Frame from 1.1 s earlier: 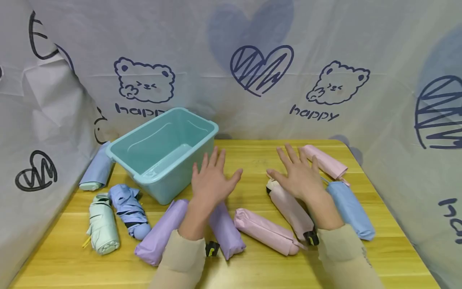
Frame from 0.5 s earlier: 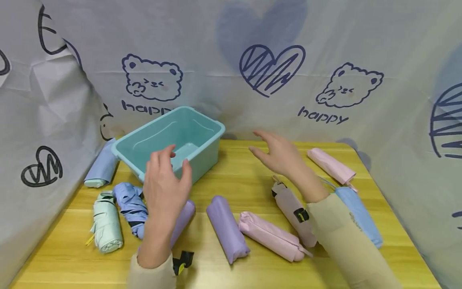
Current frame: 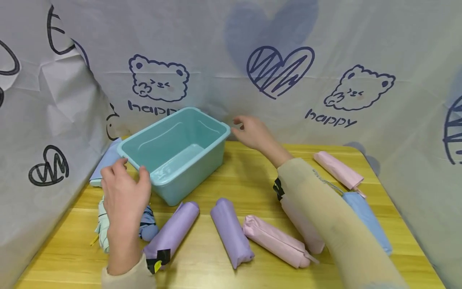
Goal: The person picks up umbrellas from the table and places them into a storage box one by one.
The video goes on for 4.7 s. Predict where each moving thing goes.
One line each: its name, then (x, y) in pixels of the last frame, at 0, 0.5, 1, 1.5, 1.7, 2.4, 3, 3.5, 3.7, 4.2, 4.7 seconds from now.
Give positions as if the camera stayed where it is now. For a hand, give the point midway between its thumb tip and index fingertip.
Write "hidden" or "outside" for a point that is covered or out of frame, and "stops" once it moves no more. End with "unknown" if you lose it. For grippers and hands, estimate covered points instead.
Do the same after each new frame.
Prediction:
teal plastic storage box: (175, 154) (175, 153) (184, 152) (215, 152) (228, 150) (240, 144) stops
left hand: (137, 162) (142, 165) (147, 159) (176, 151) (187, 144) (201, 131) (200, 126) (200, 129) stops
right hand: (231, 125) (225, 127) (235, 133) (260, 141) (271, 144) (283, 144) (281, 144) (283, 144) (282, 143) (295, 141) (316, 147)

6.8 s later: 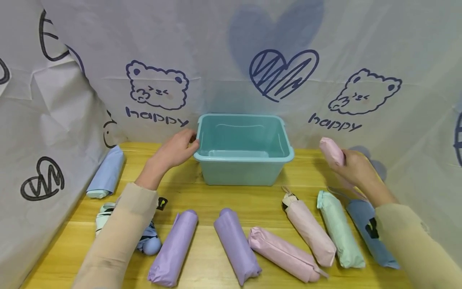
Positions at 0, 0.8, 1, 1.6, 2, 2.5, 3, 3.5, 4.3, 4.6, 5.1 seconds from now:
pink folded umbrella: (341, 164) (311, 135) (297, 129) (259, 132) (249, 144) (241, 150) (236, 154) hidden hidden hidden hidden
right hand: (327, 160) (300, 133) (287, 127) (253, 134) (242, 145) (236, 151) (236, 157) (237, 154) (229, 156) (233, 143) (245, 143)

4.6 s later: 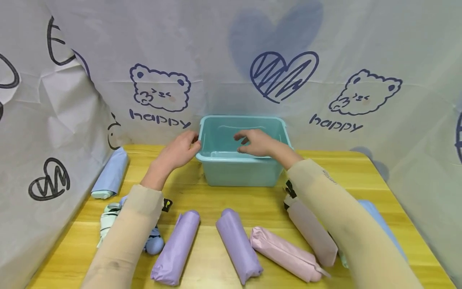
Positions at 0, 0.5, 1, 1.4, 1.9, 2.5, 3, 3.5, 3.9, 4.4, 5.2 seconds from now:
pink folded umbrella: (286, 254) (286, 254) (286, 254) (286, 254) (286, 253) (286, 253) (286, 242) (287, 228) (289, 207) (282, 180) (259, 151)
right hand: (234, 144) (246, 143) (261, 180) (265, 214) (267, 239) (268, 237) (268, 227) (268, 212) (269, 194) (265, 172) (245, 150)

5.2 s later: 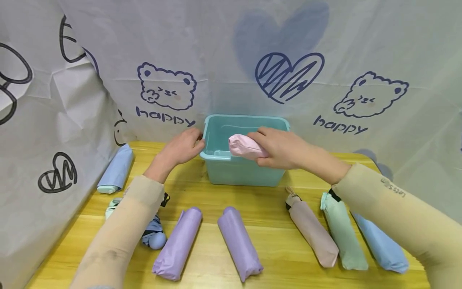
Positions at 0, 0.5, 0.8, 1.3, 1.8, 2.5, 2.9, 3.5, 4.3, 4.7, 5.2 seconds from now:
pink folded umbrella: (263, 151) (257, 144) (249, 141) (239, 139) (235, 144) (237, 152) stops
right hand: (249, 149) (242, 142) (236, 141) (228, 139) (226, 146) (228, 158) (231, 161) (227, 155) (230, 140) (233, 139) (230, 163)

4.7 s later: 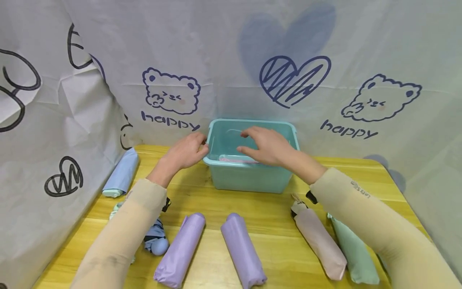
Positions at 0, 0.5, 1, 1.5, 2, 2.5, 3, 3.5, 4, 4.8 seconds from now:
purple folded umbrella: (243, 250) (243, 250) (243, 250) (243, 250) (241, 249) (241, 247) (240, 232) (249, 210) (257, 182) (256, 152)
right hand: (237, 143) (233, 167) (235, 204) (234, 230) (233, 238) (231, 234) (230, 221) (237, 197) (246, 173) (245, 149)

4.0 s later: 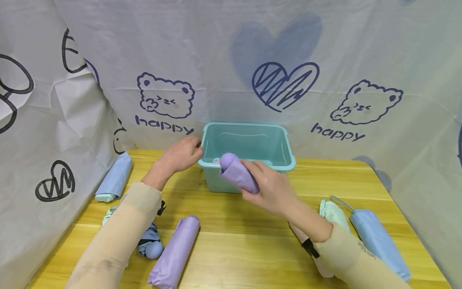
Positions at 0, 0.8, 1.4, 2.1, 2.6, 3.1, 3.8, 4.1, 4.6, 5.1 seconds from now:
purple folded umbrella: (250, 183) (249, 153) (243, 151) (237, 148) (237, 152) (238, 156) stops
right hand: (240, 174) (239, 151) (231, 150) (226, 147) (229, 152) (231, 155) (231, 153) (228, 148) (235, 146) (246, 150)

